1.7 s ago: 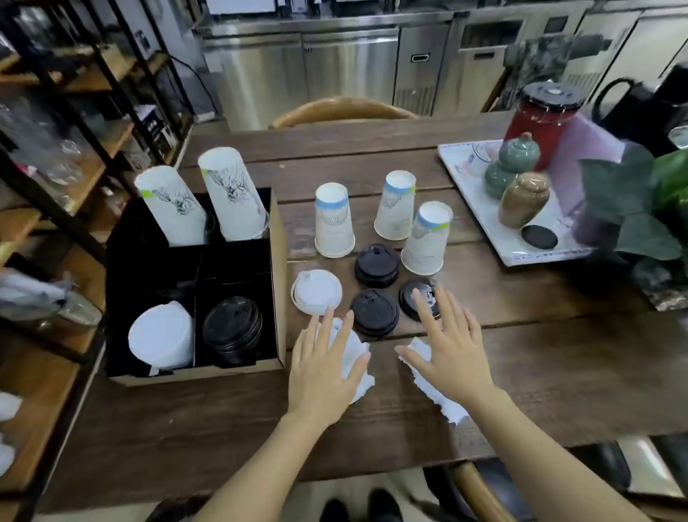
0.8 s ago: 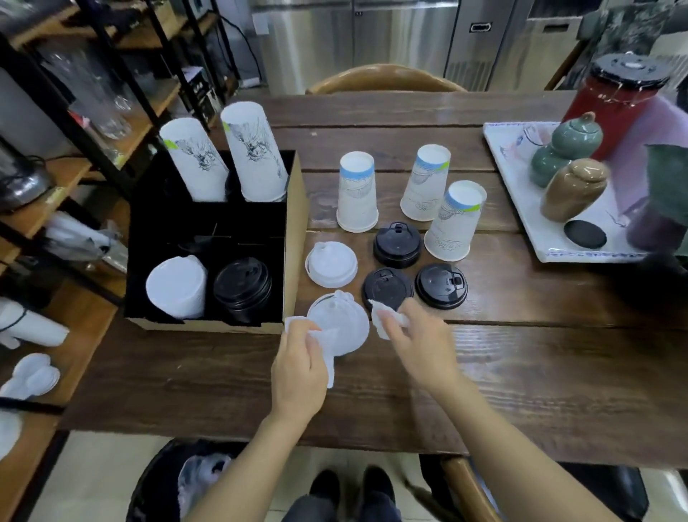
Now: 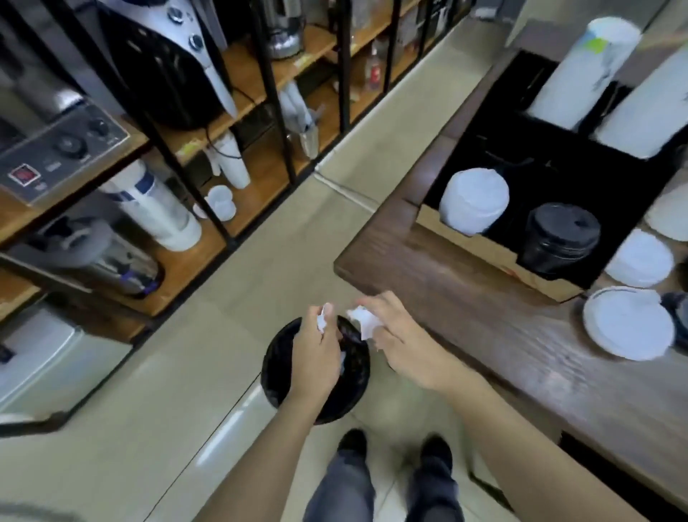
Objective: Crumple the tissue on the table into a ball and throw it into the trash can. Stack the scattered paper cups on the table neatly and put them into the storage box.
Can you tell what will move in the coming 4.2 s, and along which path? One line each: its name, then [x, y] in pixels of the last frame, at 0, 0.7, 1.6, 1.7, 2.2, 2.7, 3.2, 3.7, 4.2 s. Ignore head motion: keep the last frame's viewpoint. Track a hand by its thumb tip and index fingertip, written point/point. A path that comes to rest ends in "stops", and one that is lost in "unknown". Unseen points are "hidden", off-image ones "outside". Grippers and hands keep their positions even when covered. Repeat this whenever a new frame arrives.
white tissue: [321, 321] [291, 371] hidden hidden hidden hidden hidden hidden hidden
white tissue: [364, 321] [327, 363] hidden hidden hidden hidden hidden hidden hidden
left hand: [328, 303]/[333, 325] [292, 373]/[290, 372] [237, 178]/[195, 133] [262, 133]/[216, 72] outside outside outside outside outside
right hand: [366, 320]/[346, 304] [331, 362]/[334, 357] [262, 204]/[269, 98] [294, 163]/[315, 27] outside outside outside outside outside

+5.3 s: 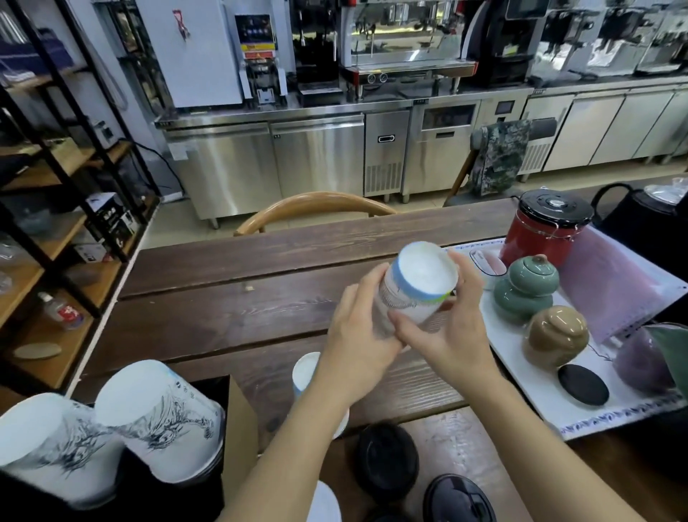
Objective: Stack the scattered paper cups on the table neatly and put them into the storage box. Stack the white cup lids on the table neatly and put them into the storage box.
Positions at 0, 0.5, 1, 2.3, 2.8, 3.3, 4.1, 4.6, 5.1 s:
paper cup with blue band: [417, 286] [324, 352] [322, 392] [60, 293] [131, 413] [148, 406] [146, 397] stops
white cup lid: [323, 504] [323, 504] [323, 504] [323, 504] [323, 504] [323, 504] [299, 514] [320, 521] outside
left hand: [412, 328]/[393, 260] [335, 390]/[306, 334] [284, 390]/[287, 389] outside/[67, 290] [56, 380]/[134, 370] [83, 388]/[122, 393] outside/[279, 518] outside outside
right hand: [390, 314]/[437, 250] [308, 386]/[327, 330] [351, 346]/[361, 333] [144, 263]/[96, 321] [121, 349]/[129, 369] [127, 376]/[165, 352] outside/[299, 468] [324, 497]/[326, 481] outside

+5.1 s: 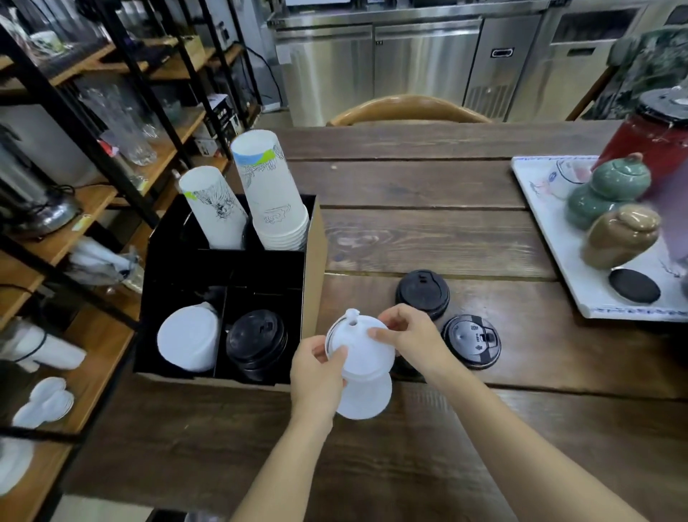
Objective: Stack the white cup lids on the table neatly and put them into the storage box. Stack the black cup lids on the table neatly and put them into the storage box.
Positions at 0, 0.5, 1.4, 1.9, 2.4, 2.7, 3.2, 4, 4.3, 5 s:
white cup lid: [360, 347] [357, 386] [363, 380] [368, 375] [318, 312] [224, 307] [166, 317] [176, 321] [176, 320] [184, 322]
left hand: [342, 341]/[333, 332] [348, 379]/[335, 366] [357, 371]/[344, 368] [368, 366]/[357, 367] [300, 316]/[300, 310] [201, 313]/[209, 306] [141, 319]/[147, 318] [153, 318]/[156, 306] [151, 315]/[145, 299] [393, 322]/[381, 294]
right hand: [366, 326]/[374, 324] [362, 376]/[371, 361] [372, 362]/[398, 376] [367, 362]/[378, 356] [327, 297]/[336, 288] [231, 292]/[247, 287] [165, 308]/[187, 305] [174, 309]/[202, 320] [177, 300]/[209, 308] [409, 302]/[427, 298]

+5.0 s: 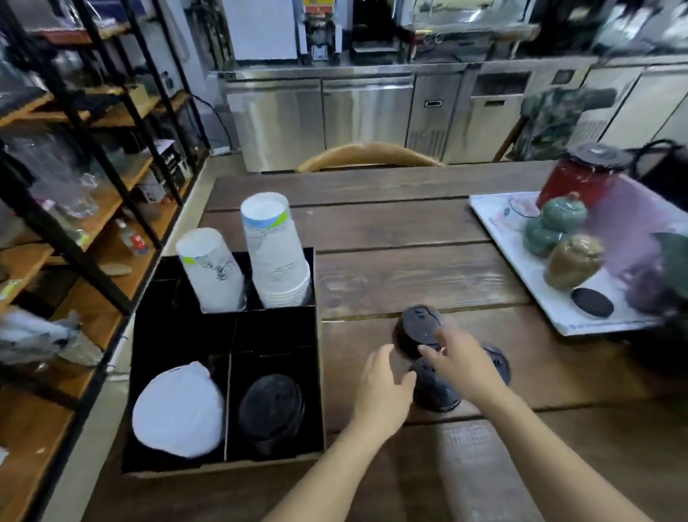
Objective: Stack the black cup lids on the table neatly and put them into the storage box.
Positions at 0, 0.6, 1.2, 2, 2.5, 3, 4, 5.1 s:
black cup lid: [435, 386] [432, 376] [480, 345] [422, 323] [428, 317] [525, 302] [503, 355] [468, 364]
left hand: [411, 367]/[390, 339] [432, 391]/[410, 382] [465, 342]/[450, 332] [410, 320]/[404, 323] [428, 317]/[419, 319] [473, 311]/[462, 299] [434, 341]/[431, 356] [466, 356]/[442, 351]
right hand: [419, 344]/[431, 336] [435, 379]/[439, 347] [485, 333]/[487, 329] [424, 311]/[435, 324] [429, 308]/[438, 315] [521, 307]/[512, 298] [505, 358]/[487, 348] [465, 371]/[467, 347]

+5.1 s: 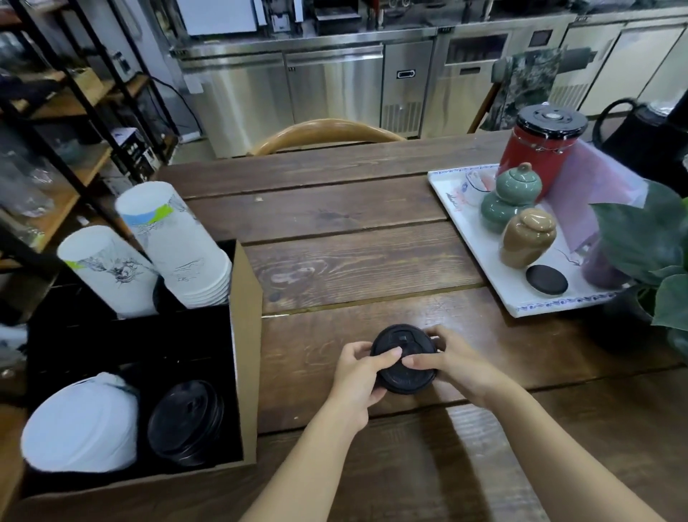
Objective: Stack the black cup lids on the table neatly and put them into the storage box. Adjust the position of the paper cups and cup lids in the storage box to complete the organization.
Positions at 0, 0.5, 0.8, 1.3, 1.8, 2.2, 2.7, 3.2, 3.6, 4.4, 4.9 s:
black cup lid: [404, 357] [248, 337] [162, 371] [159, 407] stops
left hand: [401, 349]/[381, 343] [241, 322]/[240, 317] [152, 345]/[163, 354] [145, 379]/[158, 381] [141, 393]/[155, 387] [142, 393]/[154, 386] [142, 272]/[120, 231] [184, 269]/[147, 216] [74, 252]/[65, 247] [41, 247]/[88, 250] [146, 371]/[144, 350]
right hand: [401, 364]/[408, 338] [246, 343]/[266, 313] [171, 369]/[194, 350] [161, 404]/[191, 391] [163, 397]/[190, 383] [170, 386]/[201, 374] [205, 280]/[214, 232] [179, 292]/[132, 217] [158, 310]/[143, 289] [119, 324]/[126, 252] [158, 358]/[187, 330]

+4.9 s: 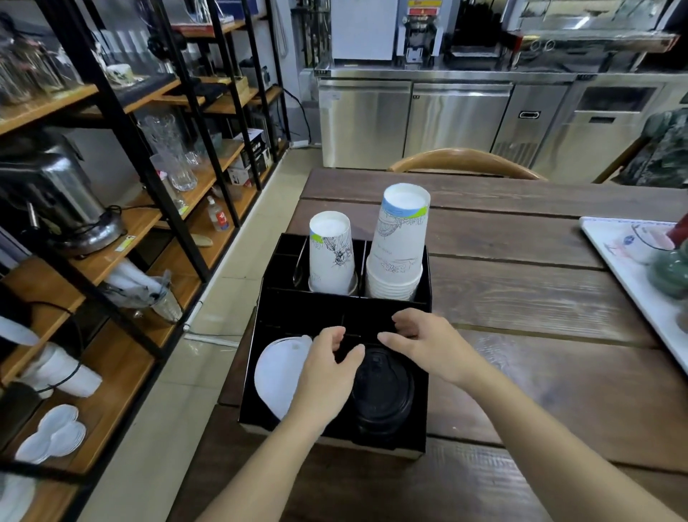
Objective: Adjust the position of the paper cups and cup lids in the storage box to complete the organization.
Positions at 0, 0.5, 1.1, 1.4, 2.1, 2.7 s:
black cup lid: [381, 382] [379, 391] [384, 390] [381, 396] [373, 402] [373, 402]
left hand: [361, 344]/[349, 325] [369, 369]/[356, 360] [369, 367]/[367, 360] [367, 375]/[365, 362] [265, 347]/[263, 328] [270, 361]/[273, 353]
right hand: [378, 335]/[386, 317] [380, 368]/[395, 375] [396, 369]/[398, 381] [390, 366]/[401, 385] [339, 340]/[344, 331] [307, 349]/[321, 358]

